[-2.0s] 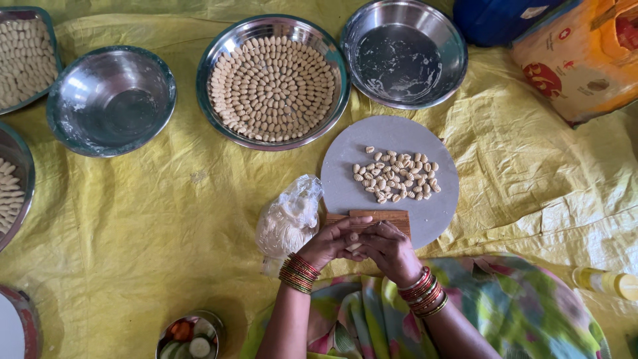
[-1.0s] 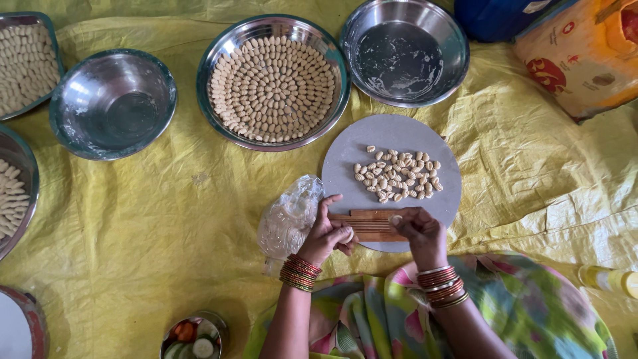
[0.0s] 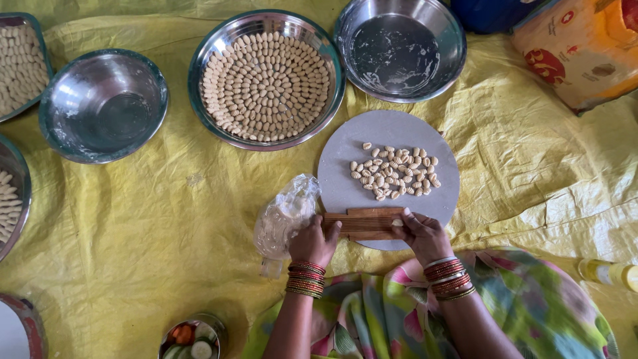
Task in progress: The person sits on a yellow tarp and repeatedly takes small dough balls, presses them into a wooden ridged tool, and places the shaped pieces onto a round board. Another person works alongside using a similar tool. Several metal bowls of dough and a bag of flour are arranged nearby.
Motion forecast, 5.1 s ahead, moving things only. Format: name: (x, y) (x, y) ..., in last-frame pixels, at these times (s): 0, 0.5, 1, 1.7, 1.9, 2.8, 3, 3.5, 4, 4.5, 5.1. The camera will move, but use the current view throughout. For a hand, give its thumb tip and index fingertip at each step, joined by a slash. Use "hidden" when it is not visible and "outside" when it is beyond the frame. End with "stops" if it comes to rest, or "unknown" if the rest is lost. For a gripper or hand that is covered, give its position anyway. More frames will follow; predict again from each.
small dough piece: (397, 222) (393, 226) (365, 226) (365, 226) (368, 227) (377, 226) (379, 226) (382, 225) stops
left hand: (339, 220)/(318, 215) (345, 219)/(328, 239) (344, 219)/(334, 240) (341, 219)/(330, 241) (341, 218)/(328, 242) (341, 219)/(335, 239) (341, 220)/(333, 241) (341, 220)/(338, 236) (340, 216)/(330, 237) stops
right hand: (409, 214)/(400, 218) (396, 219)/(391, 221) (370, 224)/(365, 224) (367, 228)/(366, 222) (370, 227)/(369, 221) (384, 227)/(381, 221) (387, 225)/(384, 219) (388, 224)/(391, 222) (394, 220)/(391, 213) (387, 227)/(389, 222) (388, 225)/(390, 222)

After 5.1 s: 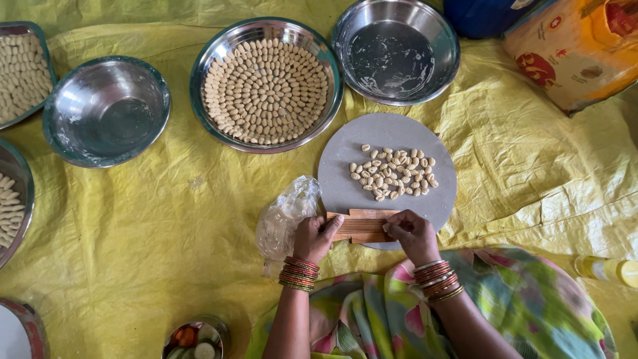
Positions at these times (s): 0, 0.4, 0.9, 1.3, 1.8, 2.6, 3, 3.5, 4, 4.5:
small dough piece: (386, 228) (385, 230) (384, 228) (384, 227) (373, 235) (376, 231) (377, 229) (387, 222) hidden hidden
left hand: (340, 217)/(331, 238) (340, 216)/(328, 237) (339, 219)/(325, 239) (341, 225)/(323, 239) (349, 221)/(352, 237) (356, 236)/(354, 237) (351, 232)/(350, 234) (329, 229)/(331, 216) (320, 224)/(327, 229) (348, 224)/(326, 237)
right hand: (387, 226)/(390, 223) (386, 233)/(389, 227) (400, 221)/(396, 220) (398, 219)/(389, 220) (374, 235)/(372, 226) (362, 243)/(366, 234) (375, 227)/(378, 223) (392, 224)/(387, 214) stops

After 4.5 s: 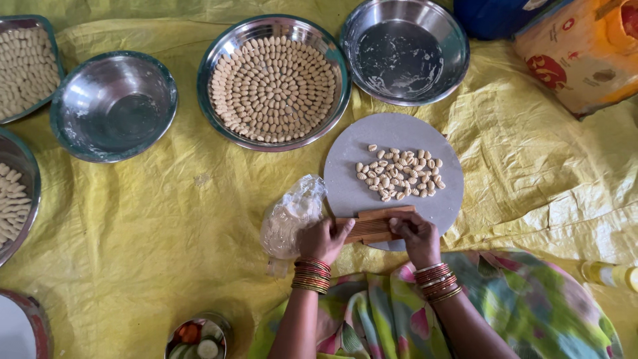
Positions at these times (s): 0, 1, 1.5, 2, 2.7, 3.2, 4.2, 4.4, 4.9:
small dough piece: hidden (369, 231) (373, 230) (379, 229) stops
right hand: (393, 221)/(391, 214) (371, 233)/(370, 227) (378, 232)/(376, 225) (383, 231)/(381, 225) (388, 228)/(388, 226) (391, 225)/(390, 225) (388, 228)/(388, 225) (391, 228)/(389, 221) (385, 232)/(389, 227)

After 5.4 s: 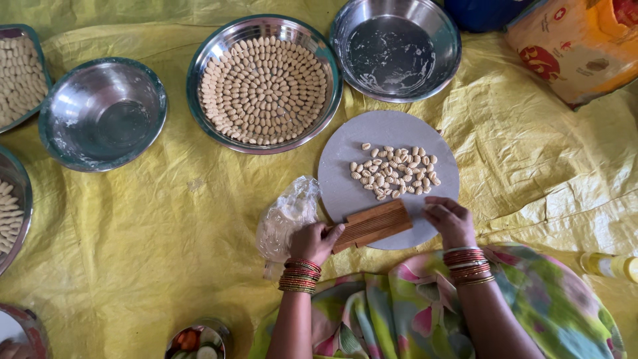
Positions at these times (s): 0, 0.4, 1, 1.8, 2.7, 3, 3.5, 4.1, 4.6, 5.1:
small dough piece: (410, 207) (437, 189) stops
small dough piece: hidden hidden hidden (361, 235) (398, 217) (395, 217) (393, 221) (395, 221) (373, 231) (375, 229)
left hand: (344, 227)/(328, 235) (338, 223)/(326, 229) (361, 230)/(371, 209) (360, 231)/(363, 214) (321, 228)/(333, 226) (329, 222)/(339, 224) (342, 233)/(332, 242) (348, 221)/(341, 237) (346, 221)/(328, 239) (344, 221)/(329, 240)
right hand: (432, 205)/(429, 200) (434, 208)/(442, 194) (357, 245)/(358, 231) (362, 241)/(365, 231) (397, 218)/(399, 214) (398, 217)/(391, 211) (396, 221)/(394, 216) (396, 222)/(394, 218) (374, 232)/(374, 225) (378, 231)/(379, 224)

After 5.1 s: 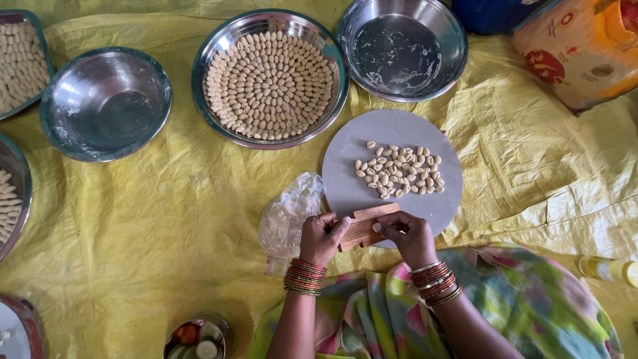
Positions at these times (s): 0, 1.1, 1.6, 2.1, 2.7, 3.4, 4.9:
ridged wooden board: (367, 227) (366, 226) (367, 227) (366, 225) (369, 224) (369, 224) (378, 218)
small dough piece: (377, 227) (388, 222) (391, 222) (397, 220) (412, 212) (409, 212) (437, 194)
left hand: (347, 218)/(331, 237) (346, 218)/(330, 236) (347, 218)/(331, 236) (344, 217)/(329, 235) (339, 215)/(322, 234) (337, 221)/(319, 234) (354, 222)/(365, 213)
right hand: (380, 229)/(381, 222) (395, 223)/(393, 217) (398, 221)/(397, 219) (402, 216)/(396, 212) (417, 210)/(416, 206) (413, 217)/(414, 208) (362, 237)/(356, 228)

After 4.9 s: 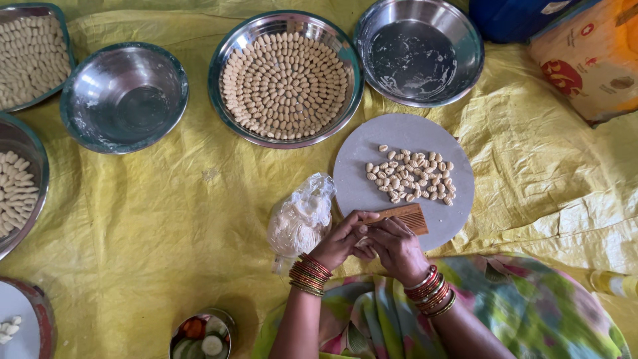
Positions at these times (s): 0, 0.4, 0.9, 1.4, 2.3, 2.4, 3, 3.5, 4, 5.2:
ridged wooden board: (389, 222) (389, 222) (389, 222) (384, 226) (384, 226) (386, 228) (380, 229) (377, 229) stops
small dough piece: hidden (364, 231) (390, 224) (411, 218) (407, 222) (409, 222) (383, 230) (381, 229) (388, 225) (396, 224)
left hand: (365, 226)/(377, 217) (368, 228)/(367, 218) (367, 233)/(365, 213) (333, 224)/(343, 219) (362, 228)/(338, 220) (363, 225)/(348, 230) (361, 223)/(343, 237) stops
right hand: (372, 242)/(367, 232) (372, 238)/(369, 229) (381, 231)/(382, 221) (416, 220)/(414, 213) (410, 222)/(406, 218) (412, 220)/(407, 218) (388, 231)/(383, 224) (383, 230)/(383, 223) (391, 226)/(390, 220) (409, 222)/(406, 219)

